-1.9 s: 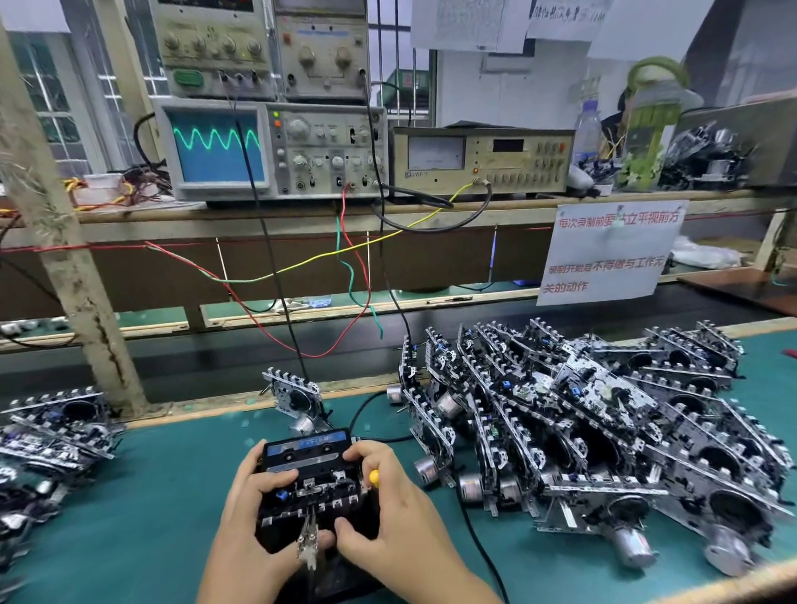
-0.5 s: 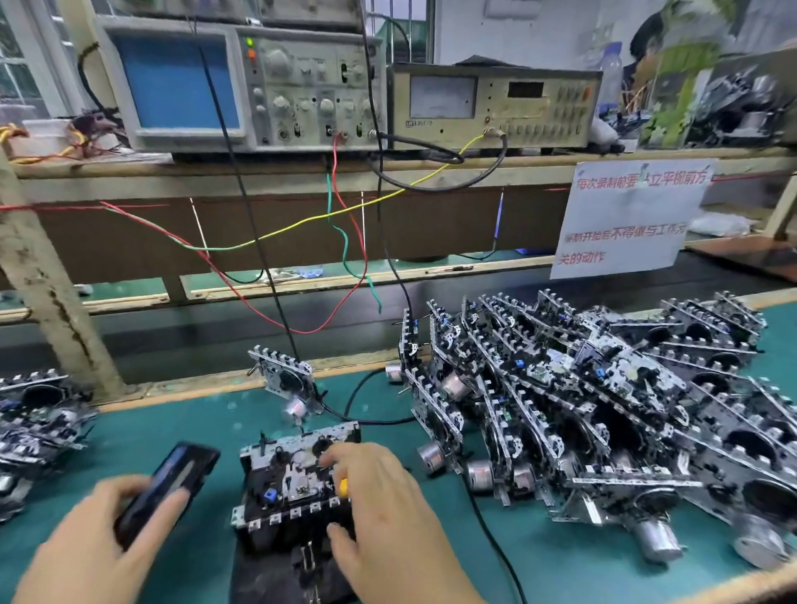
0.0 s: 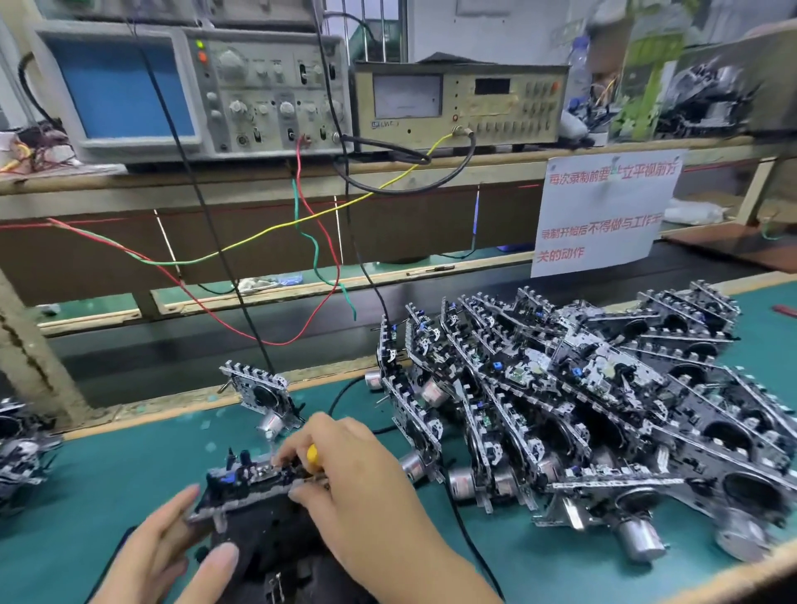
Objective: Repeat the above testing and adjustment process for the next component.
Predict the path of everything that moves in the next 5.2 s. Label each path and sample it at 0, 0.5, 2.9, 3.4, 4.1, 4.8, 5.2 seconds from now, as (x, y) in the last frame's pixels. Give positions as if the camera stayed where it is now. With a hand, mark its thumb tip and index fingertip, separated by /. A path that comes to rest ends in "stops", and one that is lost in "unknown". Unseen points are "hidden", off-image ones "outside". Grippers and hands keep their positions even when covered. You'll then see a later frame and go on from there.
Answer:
yellow-handled screwdriver: (313, 457) (590, 319) outside outside (254, 441) (320, 455) (356, 448)
black cassette tape: (122, 554) (122, 554) (122, 554) (122, 554) (122, 554) (122, 554) (139, 562)
metal cassette deck mechanism: (255, 486) (494, 349) hidden hidden hidden hidden hidden
metal cassette deck mechanism: hidden hidden outside outside (196, 475) (283, 495) (280, 495)
right hand: (294, 481)/(299, 470) (494, 334)/(564, 319) outside outside (202, 533)/(235, 447) (311, 553)/(315, 473) (331, 535)/(352, 453)

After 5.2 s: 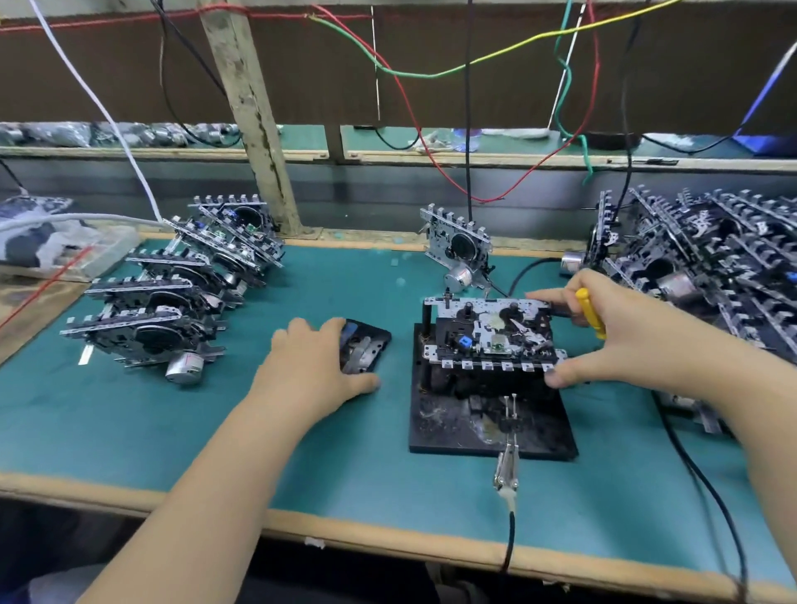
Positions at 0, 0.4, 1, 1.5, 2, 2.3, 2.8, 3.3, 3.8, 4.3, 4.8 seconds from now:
yellow-handled screwdriver: (592, 315) (598, 309) (591, 309) (593, 322) (634, 344) (624, 351) (561, 254) (550, 245) (547, 251) (550, 248) (543, 247)
black cassette tape: (359, 349) (522, 303) (533, 315) (517, 329) (514, 267) (511, 273) (485, 305) (490, 323) stops
metal cassette deck mechanism: (489, 336) (503, 346) stops
metal test probe clip with black cable: (507, 466) (507, 466) (507, 466) (506, 394) stops
left hand: (380, 378)/(337, 323) (503, 330)/(499, 299) (468, 360)/(497, 308) (518, 406)/(502, 327) (520, 397)/(502, 326) (511, 397)/(505, 328) (503, 391)/(492, 322) (503, 391)/(495, 324) stops
right hand: (542, 386)/(581, 320) (552, 365)/(578, 311) (543, 297)/(576, 320) (550, 307)/(578, 325) (582, 339)/(599, 340) (590, 364)/(590, 353) (528, 272)/(546, 256) (521, 260)/(538, 250) (521, 265)/(537, 258) (520, 265)/(539, 253) (508, 265)/(544, 249)

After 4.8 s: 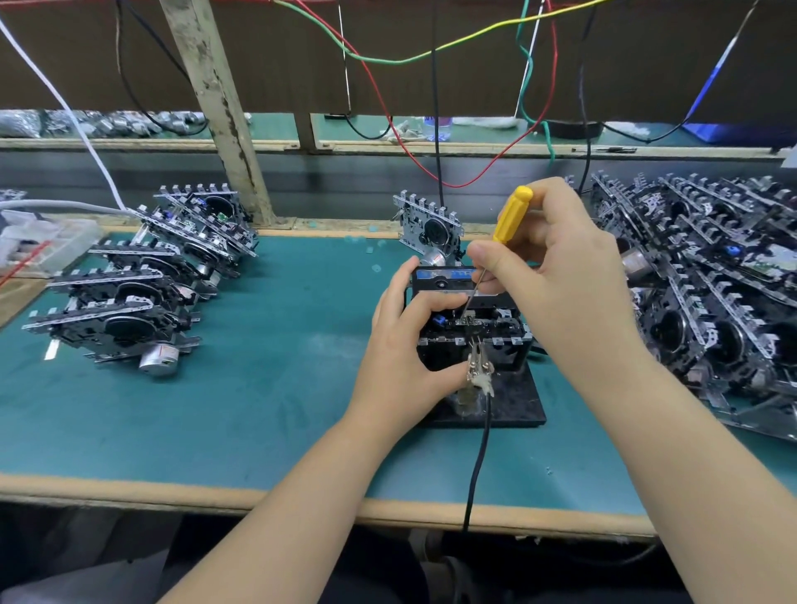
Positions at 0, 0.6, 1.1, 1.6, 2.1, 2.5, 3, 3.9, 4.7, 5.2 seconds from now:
yellow-handled screwdriver: (507, 224) (504, 219) (489, 223) (488, 229) (548, 295) (548, 301) (546, 302) (586, 291) (548, 315) (548, 314)
black cassette tape: (458, 286) (465, 287) (460, 283) (436, 285) (470, 281) (472, 283) (470, 286) (475, 287) (469, 283) (466, 286)
metal cassette deck mechanism: (473, 326) (474, 327) (474, 326) (450, 331) (475, 322) (476, 324) (475, 326) (478, 327) (476, 321) (471, 323)
metal test probe clip with black cable: (479, 369) (480, 369) (477, 374) (466, 365) (468, 368) (467, 367) (463, 367) (468, 368) (477, 388) (476, 388)
left hand: (475, 368)/(471, 302) (477, 367)/(471, 305) (491, 367)/(469, 298) (483, 375)/(466, 305) (499, 387)/(484, 313) (495, 386)/(475, 314) (496, 385)/(473, 304) (496, 388)/(480, 307) (495, 386)/(480, 304) (483, 381)/(471, 301)
right hand: (476, 243)/(508, 226) (472, 233)/(490, 211) (470, 230)/(457, 207) (455, 243)/(458, 261) (517, 308)/(506, 286) (513, 352)/(509, 286) (507, 348)/(511, 288) (568, 290)/(542, 294) (506, 352)/(515, 286) (507, 351)/(510, 295)

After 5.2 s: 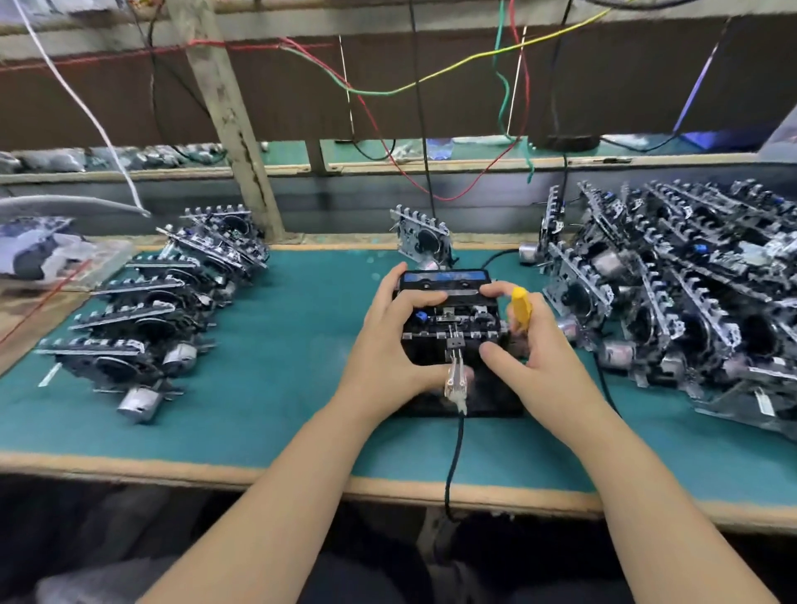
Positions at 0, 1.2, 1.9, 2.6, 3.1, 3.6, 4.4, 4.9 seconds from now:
yellow-handled screwdriver: (521, 310) (517, 323) (520, 319) (524, 315) (525, 314) (515, 322) (522, 349) (522, 346)
metal test probe clip with black cable: (456, 379) (452, 365) (453, 360) (454, 358) (455, 358) (456, 415) stops
left hand: (464, 373)/(449, 300) (468, 367)/(446, 304) (473, 363)/(451, 297) (459, 360)/(450, 298) (455, 360)/(447, 300) (426, 363)/(433, 311) (442, 355)/(430, 322) (441, 353)/(431, 324)
right hand: (485, 346)/(485, 293) (479, 356)/(484, 291) (484, 348)/(487, 287) (486, 348)/(484, 294) (487, 345)/(484, 293) (472, 358)/(480, 289) (460, 364)/(490, 377) (460, 364)/(497, 377)

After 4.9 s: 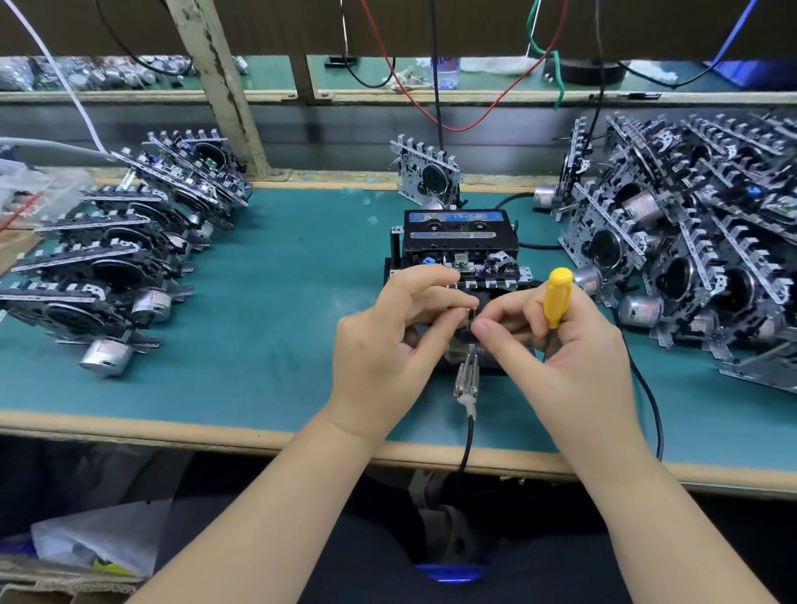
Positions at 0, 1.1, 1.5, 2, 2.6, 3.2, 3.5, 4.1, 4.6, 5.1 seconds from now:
yellow-handled screwdriver: (557, 299) (598, 288) (638, 262) (533, 159) (534, 192) (543, 194) (541, 197) (543, 195) (586, 184) (588, 200)
black cassette tape: (458, 232) (478, 232) (465, 181) (459, 220) (459, 232) stops
metal test probe clip with black cable: (467, 376) (467, 379) (467, 379) (467, 379) (467, 379) (467, 379) (468, 373) (467, 316) stops
left hand: (452, 306)/(444, 271) (492, 242)/(494, 204) (483, 185)/(498, 126) (429, 225)/(427, 229) (451, 275)/(449, 199) (439, 325)/(445, 246) (479, 342)/(451, 242) (461, 324)/(458, 248) (475, 318)/(457, 240) (475, 312)/(461, 238)
right hand: (476, 318)/(526, 335) (526, 302)/(547, 320) (557, 280)/(579, 285) (471, 229)/(524, 201) (486, 225)/(522, 225) (486, 227)/(522, 224) (489, 227)/(522, 227) (489, 224)/(527, 224) (544, 188)/(537, 193) (535, 198)/(515, 198)

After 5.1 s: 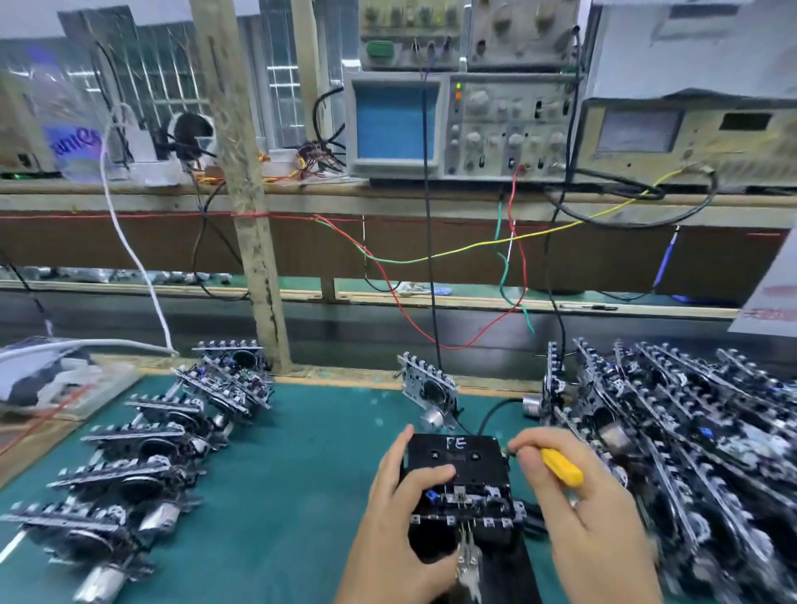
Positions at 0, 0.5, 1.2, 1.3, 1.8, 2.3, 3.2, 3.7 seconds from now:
yellow-handled screwdriver: (558, 466) (545, 503) (558, 520) (557, 521) (557, 520) (557, 532) (558, 523) hidden
metal test probe clip with black cable: (468, 559) (470, 555) (473, 578) (469, 554) (467, 555) (468, 571) (469, 559) hidden
left hand: (476, 549)/(458, 472) (474, 551)/(461, 473) (475, 556)/(458, 472) (471, 550)/(455, 471) (471, 547)/(455, 475) (476, 562)/(461, 489) (467, 549)/(457, 473) unknown
right hand: (515, 458)/(500, 456) (512, 480)/(514, 489) (503, 519)/(536, 507) (503, 521)/(537, 508) stops

